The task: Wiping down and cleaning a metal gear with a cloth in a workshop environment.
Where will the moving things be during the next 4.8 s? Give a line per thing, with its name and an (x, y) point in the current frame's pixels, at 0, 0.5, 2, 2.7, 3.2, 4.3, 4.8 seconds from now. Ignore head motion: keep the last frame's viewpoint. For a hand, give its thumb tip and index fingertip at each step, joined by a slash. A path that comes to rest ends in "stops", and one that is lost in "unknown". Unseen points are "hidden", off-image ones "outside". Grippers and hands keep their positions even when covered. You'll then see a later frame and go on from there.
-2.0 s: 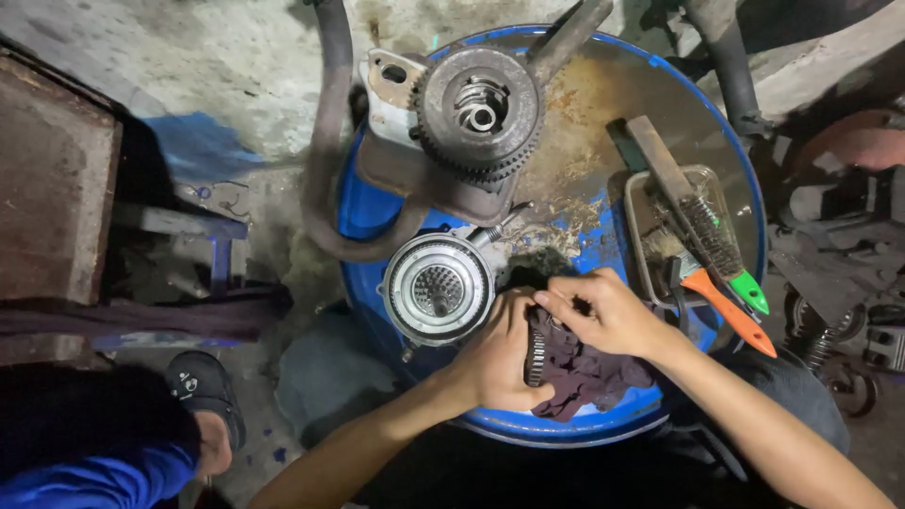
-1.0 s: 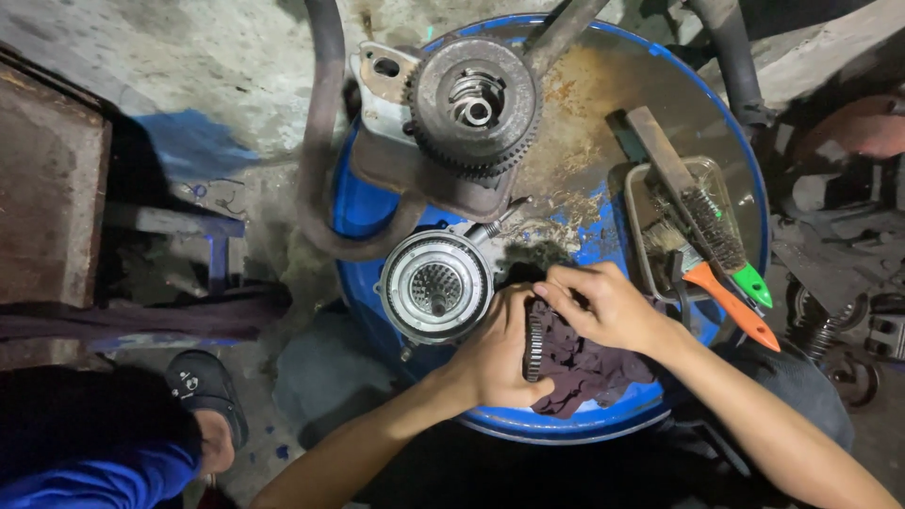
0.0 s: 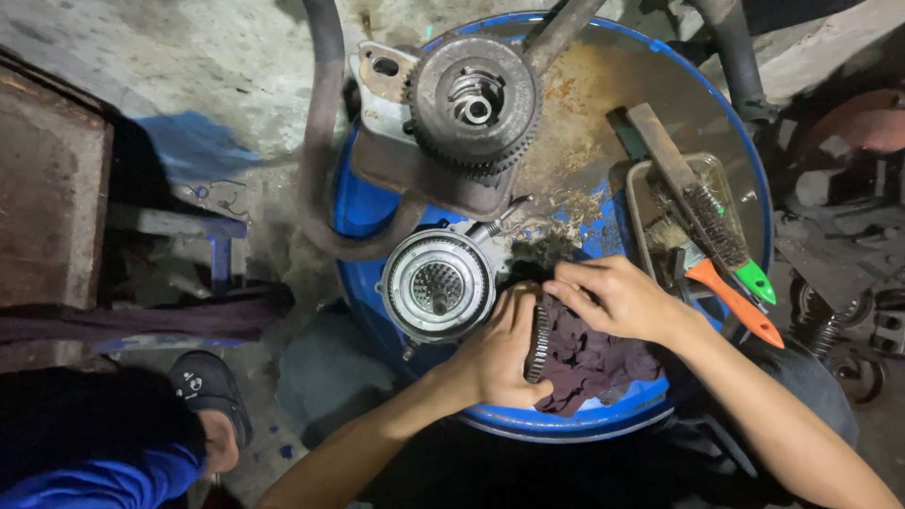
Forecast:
left hand: (543, 383)/(546, 303) (547, 387)/(542, 302) (541, 382)/(545, 297) (543, 383)/(541, 297) (547, 381)/(544, 296) (569, 376)/(547, 290) (565, 376)/(549, 298)
right hand: (553, 285)/(576, 302) (546, 288)/(562, 307) (547, 281)/(573, 302) (540, 287)/(554, 303) (543, 292)/(567, 299) (554, 281)/(563, 287) (557, 278)/(563, 298)

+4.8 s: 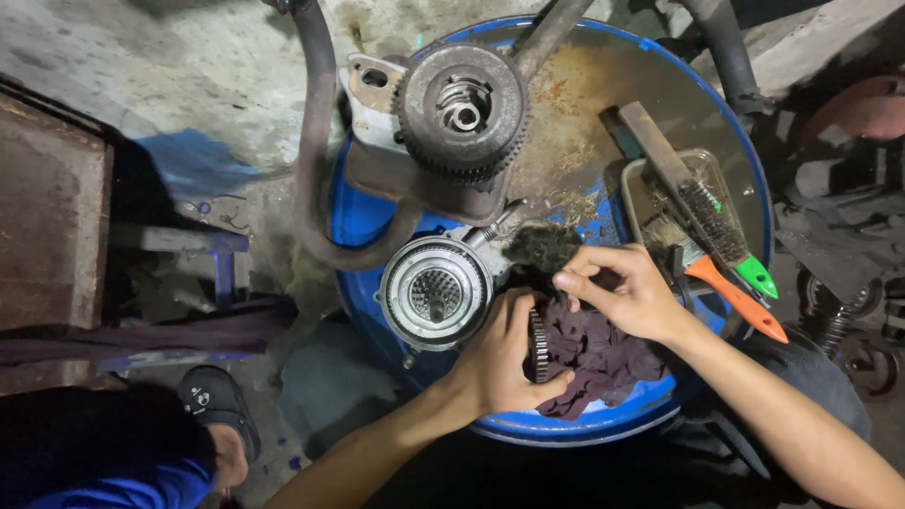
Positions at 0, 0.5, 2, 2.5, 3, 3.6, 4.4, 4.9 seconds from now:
right hand: (551, 280)/(558, 300) (543, 301)/(551, 312) (554, 327)/(573, 336) (547, 306)/(554, 320) (547, 307)/(564, 328) (552, 291)/(566, 312) (531, 315)/(546, 315) (540, 311)/(563, 314)

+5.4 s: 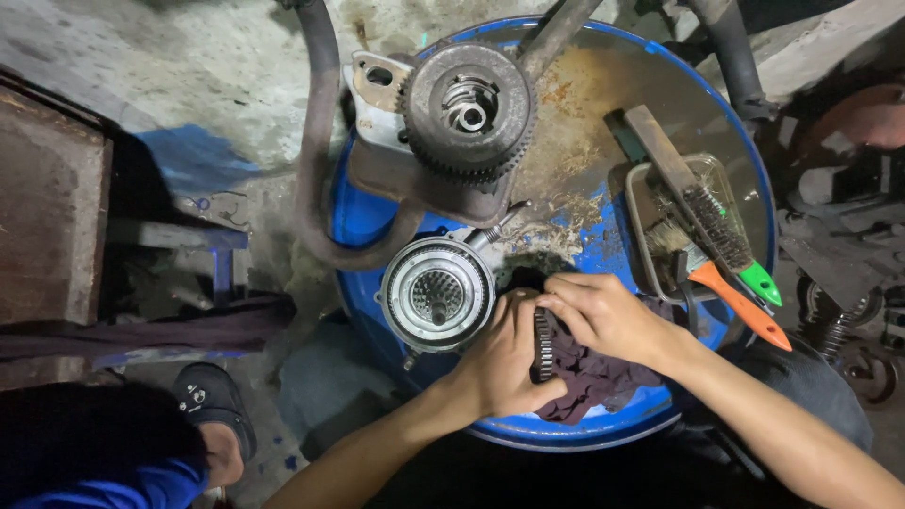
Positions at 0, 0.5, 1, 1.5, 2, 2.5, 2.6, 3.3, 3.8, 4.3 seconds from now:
left hand: (559, 380)/(546, 310) (569, 399)/(549, 307) (555, 373)/(555, 313) (588, 381)/(561, 296) (579, 380)/(551, 289) (565, 378)/(551, 295) (566, 377)/(549, 293) (568, 376)/(553, 295) (556, 374)/(554, 293) (560, 375)/(549, 303)
right hand: (543, 304)/(561, 310) (541, 310)/(553, 311) (572, 301)/(593, 312) (561, 287)/(584, 334) (546, 289)/(590, 329) (539, 295)/(580, 330) (537, 295)/(573, 326) (535, 298)/(571, 324) (555, 291)/(591, 321) (539, 298)/(573, 327)

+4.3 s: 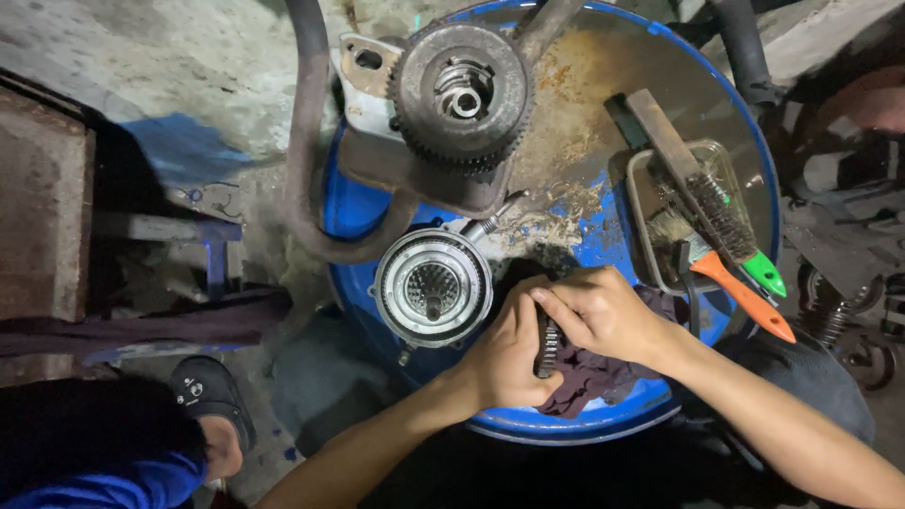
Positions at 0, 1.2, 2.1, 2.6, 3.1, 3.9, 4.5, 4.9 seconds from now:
small dark metal gear: (547, 342) (548, 341) (545, 343) (542, 333) (532, 328) (539, 343) stops
left hand: (559, 370)/(548, 296) (561, 372)/(549, 286) (561, 372)/(550, 291) (561, 360)/(548, 280) stops
right hand: (537, 291)/(573, 321) (535, 291)/(543, 310) (544, 294)/(561, 322) (551, 277)/(562, 315) (557, 290)/(550, 293) (555, 315)/(549, 312) (566, 323)/(552, 318) (550, 322)/(539, 315)

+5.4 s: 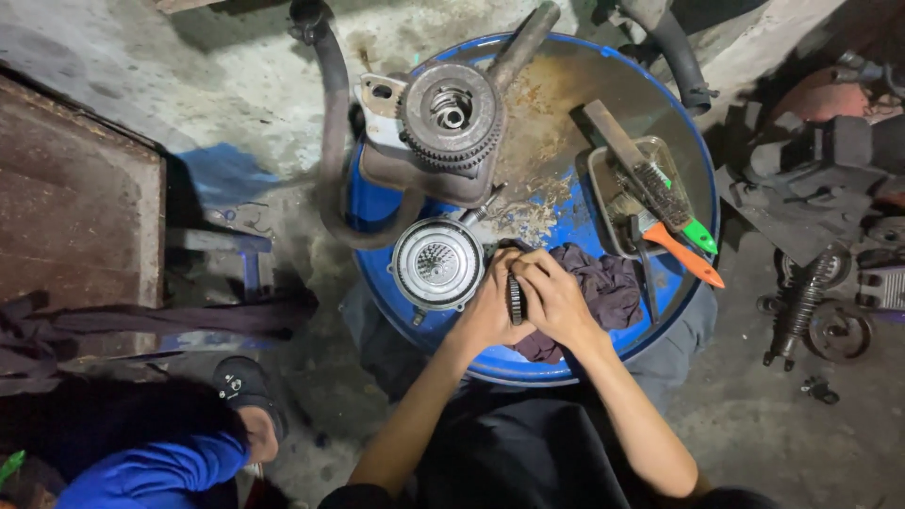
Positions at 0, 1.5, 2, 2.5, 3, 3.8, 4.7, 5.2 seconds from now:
left hand: (541, 314)/(522, 251) (537, 322)/(518, 260) (540, 322)/(519, 259) (537, 318)/(518, 258) (538, 321)/(525, 260) (550, 317)/(518, 249) (543, 318)/(530, 269) (542, 319)/(525, 266)
right hand: (519, 274)/(510, 274) (518, 277)/(511, 278) (521, 278)/(511, 278) (529, 273)/(517, 271) (538, 268)/(526, 267) (534, 270)/(534, 275) (536, 282)/(533, 294) (531, 280)/(524, 289)

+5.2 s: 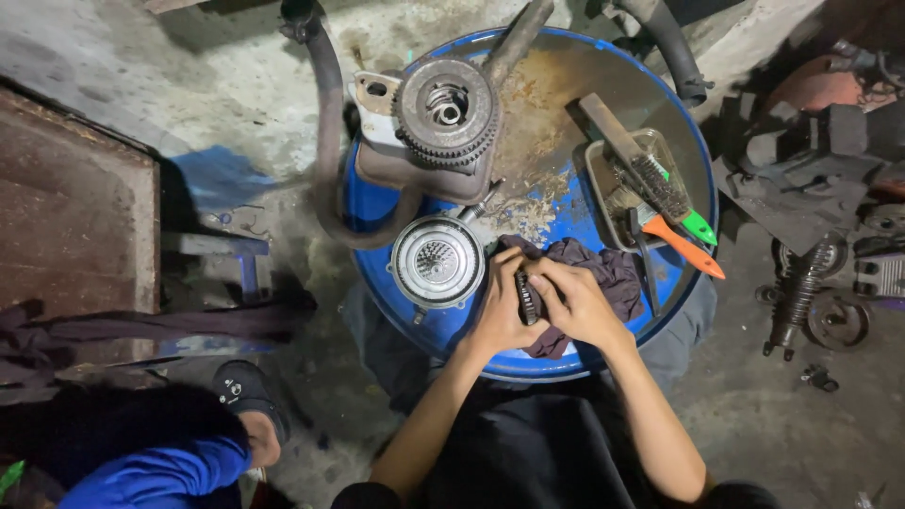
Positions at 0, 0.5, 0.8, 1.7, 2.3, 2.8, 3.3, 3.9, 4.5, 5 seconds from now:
right hand: (531, 275)/(524, 284) (537, 286)/(535, 295) (532, 282)/(528, 291) (541, 273)/(549, 304) (539, 266)/(542, 294) (532, 276)/(542, 299) (527, 272)/(532, 300) (530, 264)/(531, 288) (541, 266)/(539, 286) (527, 270)/(531, 291)

